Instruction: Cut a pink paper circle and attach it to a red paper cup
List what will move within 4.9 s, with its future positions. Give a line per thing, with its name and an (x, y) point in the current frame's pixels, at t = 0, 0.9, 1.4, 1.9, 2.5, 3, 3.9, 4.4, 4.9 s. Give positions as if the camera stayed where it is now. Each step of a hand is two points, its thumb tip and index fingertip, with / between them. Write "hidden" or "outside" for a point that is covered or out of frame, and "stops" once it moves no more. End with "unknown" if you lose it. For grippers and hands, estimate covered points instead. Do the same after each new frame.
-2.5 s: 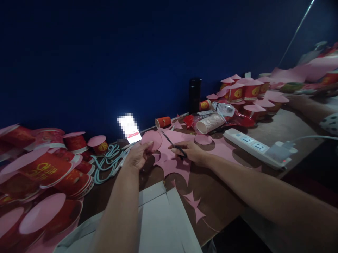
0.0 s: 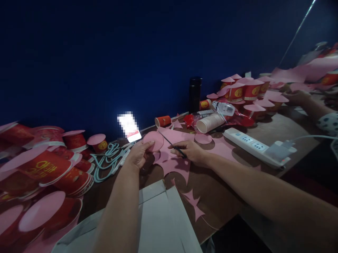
black-handled scissors: (174, 146) (173, 145) (172, 145) (173, 147) (170, 153) (169, 156) stops
right hand: (170, 152)/(167, 149) (170, 149)/(170, 148) (168, 152)/(168, 148) (168, 153)/(167, 149) (167, 160)/(165, 157) stops

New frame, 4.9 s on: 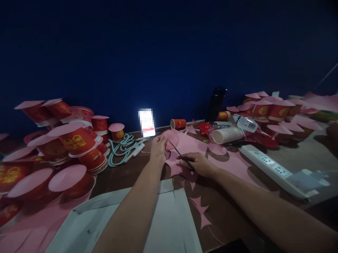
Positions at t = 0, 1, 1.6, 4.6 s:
black-handled scissors: (182, 157) (188, 152) (190, 148) (191, 148)
pink paper circle: (170, 139) (164, 140) (178, 151) (181, 155)
left hand: (169, 133)/(166, 135) (161, 136)/(159, 137) (176, 145)/(176, 146) (177, 149)/(178, 145)
right hand: (179, 162)/(177, 159) (184, 157)/(188, 151) (193, 154)/(193, 145) (197, 141)/(192, 137)

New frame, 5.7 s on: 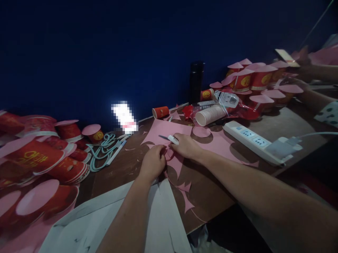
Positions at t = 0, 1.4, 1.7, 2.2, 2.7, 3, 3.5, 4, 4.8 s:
white glue stick: (173, 140) (170, 144) (169, 144) (168, 145) (168, 147) (168, 148) (169, 144) (167, 145) (175, 140)
left hand: (161, 154)/(167, 148) (162, 148)/(163, 150) stops
right hand: (171, 144)/(174, 143) (164, 148)/(166, 145) (163, 149)/(166, 149) (163, 151)/(164, 149) (163, 152)/(167, 151) (164, 154)/(168, 155) (164, 145)/(169, 147) (163, 150)/(166, 149) (168, 135)/(175, 140)

